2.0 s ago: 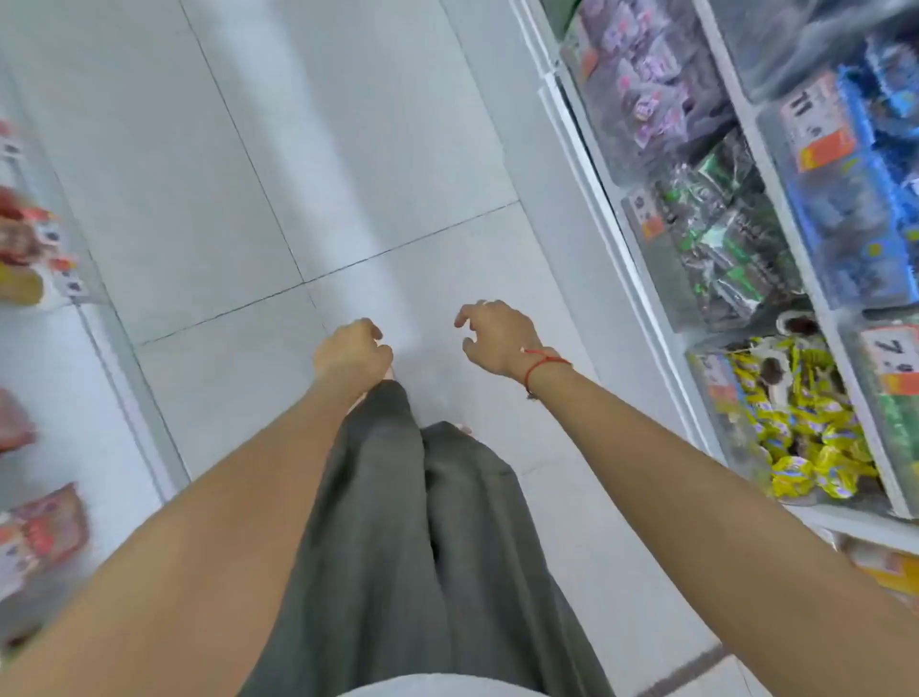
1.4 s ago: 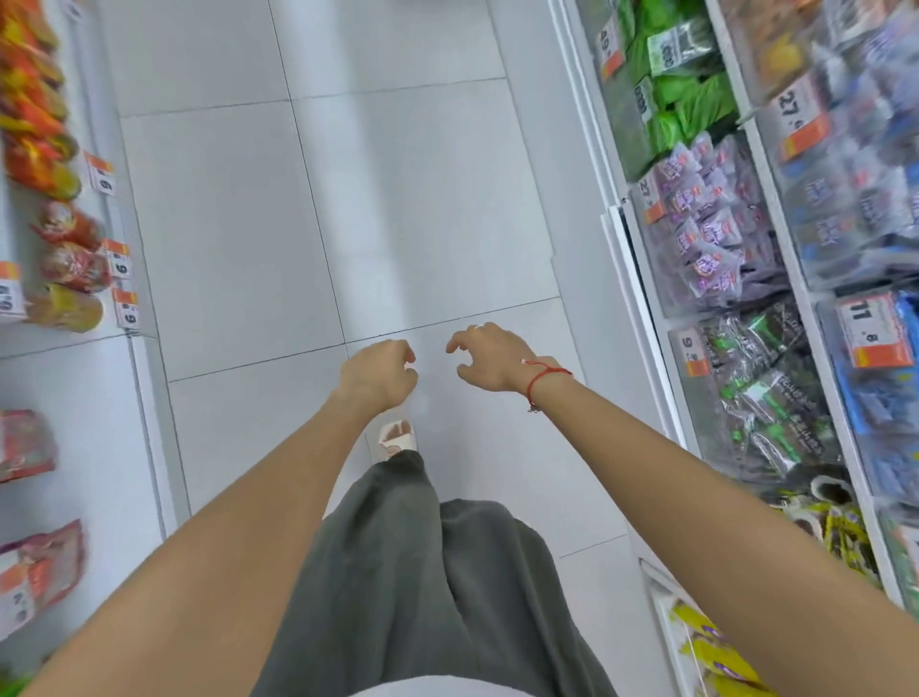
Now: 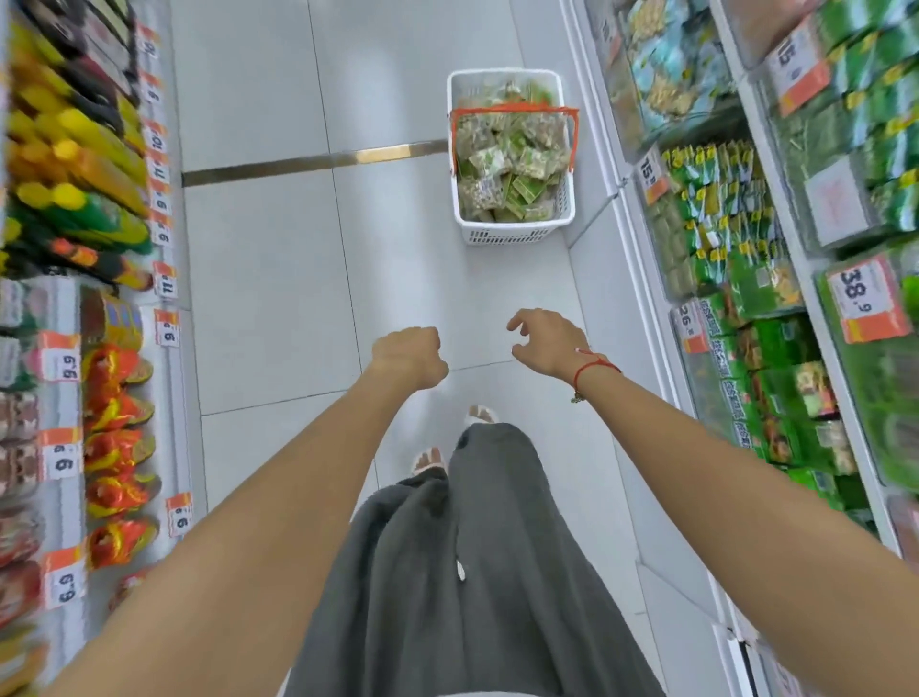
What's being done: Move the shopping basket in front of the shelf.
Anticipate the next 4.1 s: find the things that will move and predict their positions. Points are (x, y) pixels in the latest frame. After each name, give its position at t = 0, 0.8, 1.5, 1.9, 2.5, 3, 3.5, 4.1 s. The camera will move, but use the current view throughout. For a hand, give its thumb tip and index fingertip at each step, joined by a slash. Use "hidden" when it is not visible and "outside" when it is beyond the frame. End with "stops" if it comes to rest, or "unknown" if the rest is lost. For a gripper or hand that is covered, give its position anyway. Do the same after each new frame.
white shopping basket with orange handles: (511, 155) (511, 155) (501, 149) (504, 159) (497, 151) (459, 112) (425, 38) outside
left hand: (430, 356)/(430, 343) (448, 23)/(450, 26) (506, 103)/(498, 90) (503, 104)/(500, 116) (481, 118)/(487, 119) (451, 60)/(451, 45) outside outside
right hand: (517, 343)/(509, 323) (539, 58)/(536, 63) (538, 81)/(537, 109) (544, 85)/(532, 103) (528, 102)/(520, 99) (484, 28)/(481, 20) outside outside

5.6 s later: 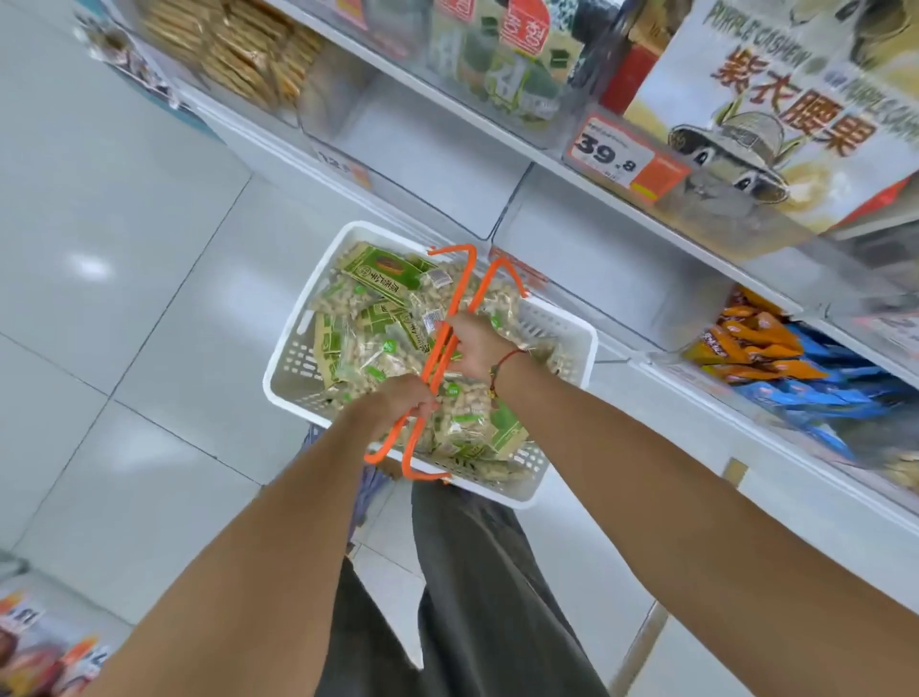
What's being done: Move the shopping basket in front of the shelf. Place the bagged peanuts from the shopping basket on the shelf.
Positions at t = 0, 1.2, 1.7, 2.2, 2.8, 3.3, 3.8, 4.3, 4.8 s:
white shopping basket with orange handles: (428, 362) (387, 344) (389, 358) (380, 378) (398, 376) stops
clear peanut bag with green label: hidden hidden hidden hidden (478, 309) (471, 306) (463, 273) (450, 306) hidden
clear peanut bag with green label: hidden (461, 349) (461, 349) (461, 349) (461, 349) (461, 349) (462, 341) (441, 333) (451, 321)
left hand: (417, 410)/(427, 404) (344, 342)/(338, 340) (384, 291)/(381, 289) (354, 262)/(355, 254) (344, 273)/(352, 261) (436, 323)/(453, 297) (441, 281)/(446, 279) (433, 312)/(448, 313) (445, 333)/(458, 301)
right hand: (442, 324)/(437, 323) (459, 354)/(462, 350) (468, 341)/(480, 329) (510, 351)/(523, 335) (527, 387)/(539, 375) (462, 332)/(481, 336) (467, 342)/(476, 321) (449, 336)/(460, 317) (451, 329)/(460, 309)

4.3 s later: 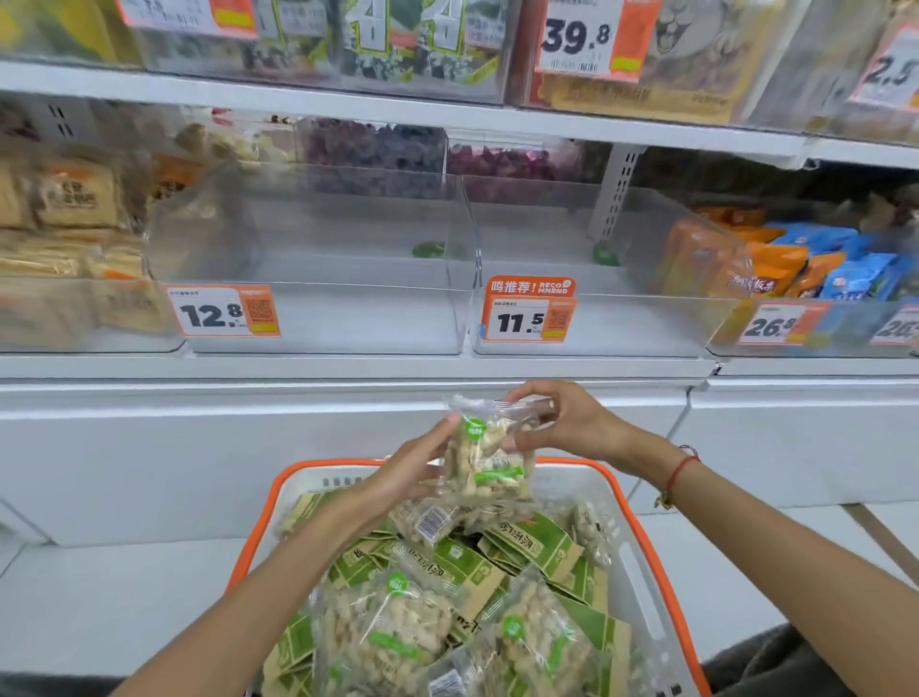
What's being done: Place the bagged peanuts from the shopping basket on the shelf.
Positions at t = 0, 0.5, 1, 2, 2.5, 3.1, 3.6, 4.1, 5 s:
clear peanut bag with green label: (491, 453) (507, 387) (588, 219) (493, 237) stops
clear peanut bag with green label: (428, 517) (428, 517) (428, 517) (428, 517) (428, 517) (428, 517) (441, 510) (409, 473) (464, 413)
clear peanut bag with green label: hidden (491, 479) (491, 479) (491, 479) (491, 479) (491, 479) (485, 487) (493, 493) (496, 404)
left hand: (462, 419)/(474, 436) (511, 408)/(492, 367) (491, 210)/(484, 189) (490, 223)/(474, 193) (493, 226)/(474, 194) (506, 343)/(503, 325) (461, 538)/(458, 477) (396, 456)/(407, 466) (514, 408)/(482, 386)
right hand: (504, 451)/(501, 410) (512, 404)/(502, 373) (583, 209)/(573, 219) (488, 254)/(500, 242) (498, 255)/(519, 235) (550, 367)/(542, 360) (494, 492)/(518, 474) (498, 477)/(507, 479) (510, 397)/(502, 377)

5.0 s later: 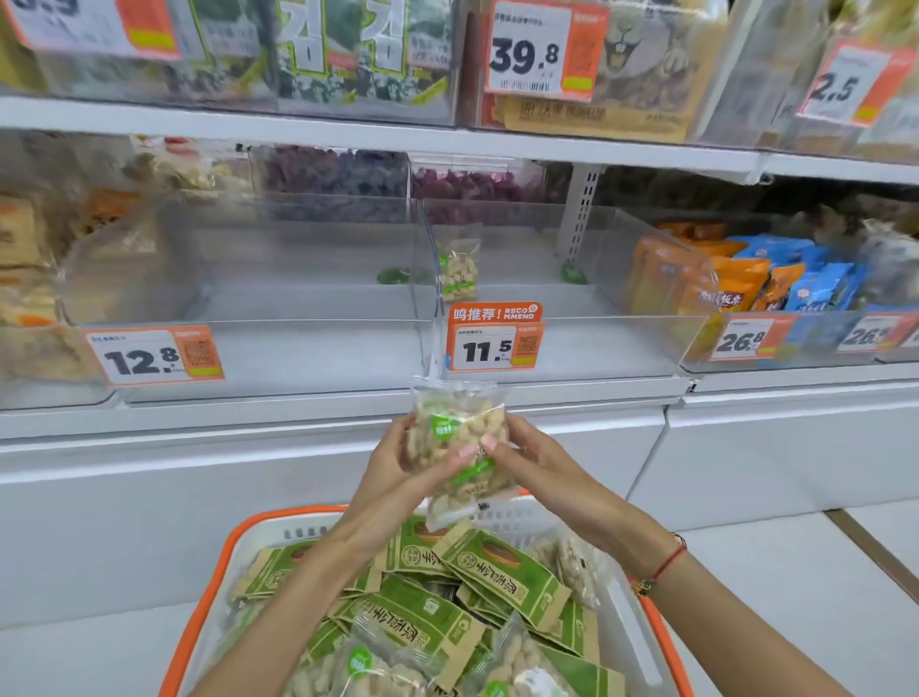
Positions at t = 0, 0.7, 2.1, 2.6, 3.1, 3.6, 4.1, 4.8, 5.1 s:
clear peanut bag with green label: (462, 446) (536, 230) (463, 274) stops
clear peanut bag with green label: (370, 670) (370, 670) (370, 670) (370, 670) (370, 670) outside (407, 538) (468, 322) (500, 202)
clear peanut bag with green label: (520, 670) (520, 670) (520, 670) (520, 670) (520, 670) outside (477, 541) (524, 319) (538, 196)
left hand: (481, 450)/(448, 423) (447, 213)/(439, 201) (460, 248)/(439, 221) (452, 422)/(453, 411) (432, 623)/(439, 586) outside/(387, 665) (437, 479)/(423, 483) (501, 334)/(490, 315) (533, 227)/(520, 169)
right hand: (477, 436)/(470, 411) (540, 237)/(521, 249) (484, 276)/(490, 236) (515, 428)/(500, 419) (486, 590)/(485, 560) outside/(555, 678) (485, 493)/(489, 475) (509, 351)/(496, 329) (533, 237)/(530, 186)

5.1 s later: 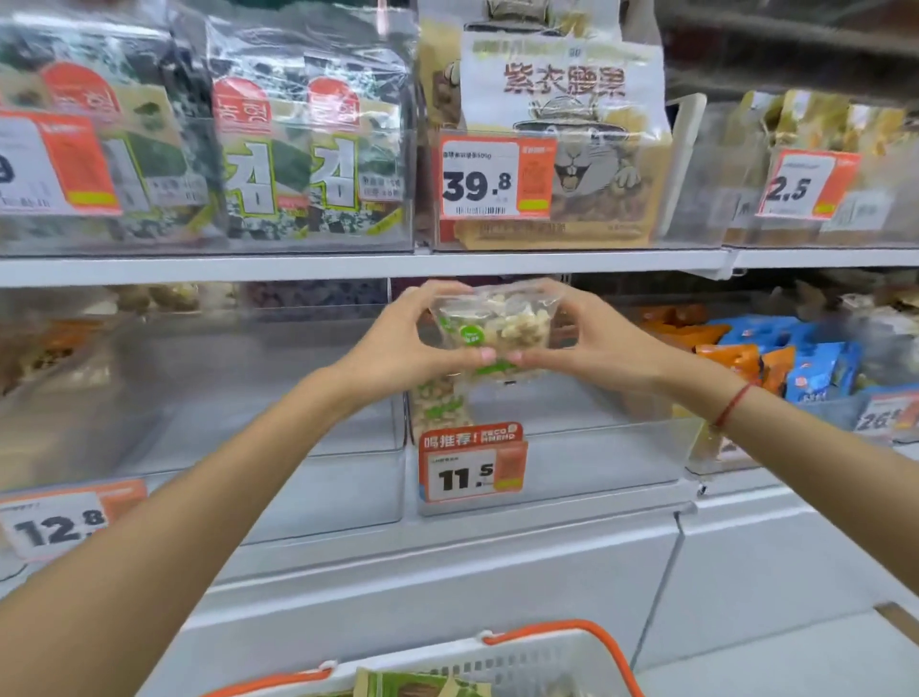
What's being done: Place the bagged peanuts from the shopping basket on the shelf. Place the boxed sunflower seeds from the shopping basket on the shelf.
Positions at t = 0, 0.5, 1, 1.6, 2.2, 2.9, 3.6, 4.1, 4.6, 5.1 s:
clear peanut bag with green label: (498, 331) (465, 394) (456, 399) (446, 404) stops
left hand: (500, 352)/(482, 289) (460, 418)/(437, 373) (449, 424)/(444, 375) (412, 508)/(409, 488) outside outside/(409, 626) outside/(352, 677) outside/(353, 686) outside (326, 669)/(355, 662)
right hand: (502, 360)/(495, 303) (480, 424)/(476, 375) (469, 415)/(464, 370) (502, 533)/(494, 524) outside (439, 682)/(435, 662) outside (411, 685)/(436, 601) outside/(403, 672) (410, 677)/(416, 693)

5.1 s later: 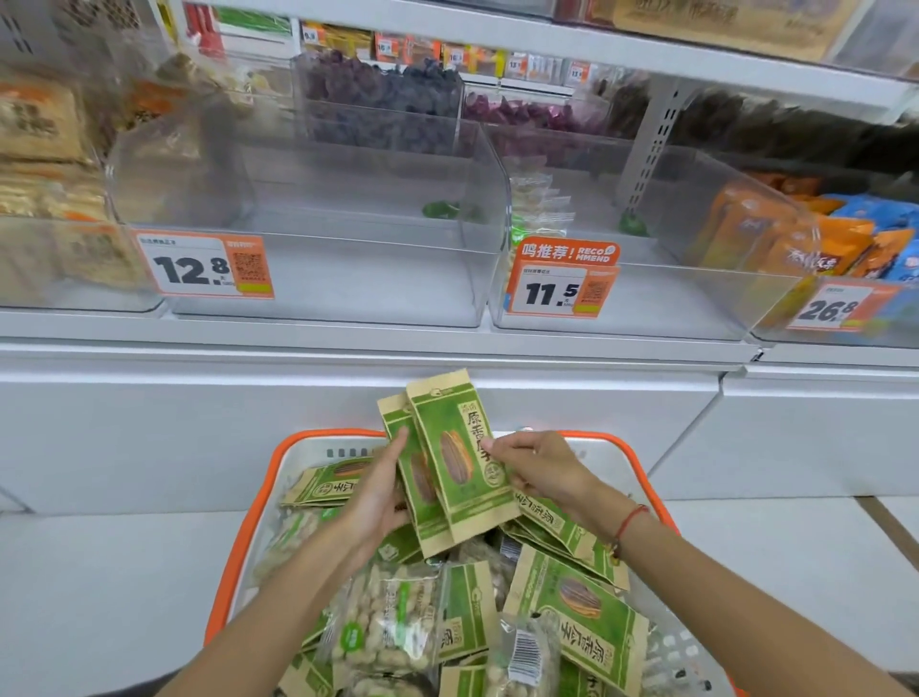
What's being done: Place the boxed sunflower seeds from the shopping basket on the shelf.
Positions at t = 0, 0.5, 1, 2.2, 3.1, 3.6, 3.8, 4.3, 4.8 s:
green sunflower seed box: (412, 474) hidden hidden (237, 6) hidden hidden hidden hidden hidden
green sunflower seed box: (462, 454) (409, 463) (390, 449) outside hidden hidden hidden hidden hidden
green sunflower seed box: (550, 520) (530, 504) (533, 525) (273, 150) (286, 164) (267, 161) (259, 161) (260, 163) (250, 145)
left hand: (411, 425)/(427, 430) (401, 436)/(414, 440) (378, 424)/(393, 429) (280, 185)/(275, 100) (285, 179)/(282, 151) (241, 147)/(248, 62) (228, 148)/(237, 64) (230, 148)/(236, 64) (249, 153)/(257, 98)
right hand: (476, 444)/(478, 457) (525, 505)/(537, 504) (567, 535)/(531, 489) (318, 228)/(318, 117) (295, 186)/(298, 152) (280, 181)/(295, 150) (270, 189)/(275, 151) (266, 183)/(298, 154) (319, 184)/(312, 170)

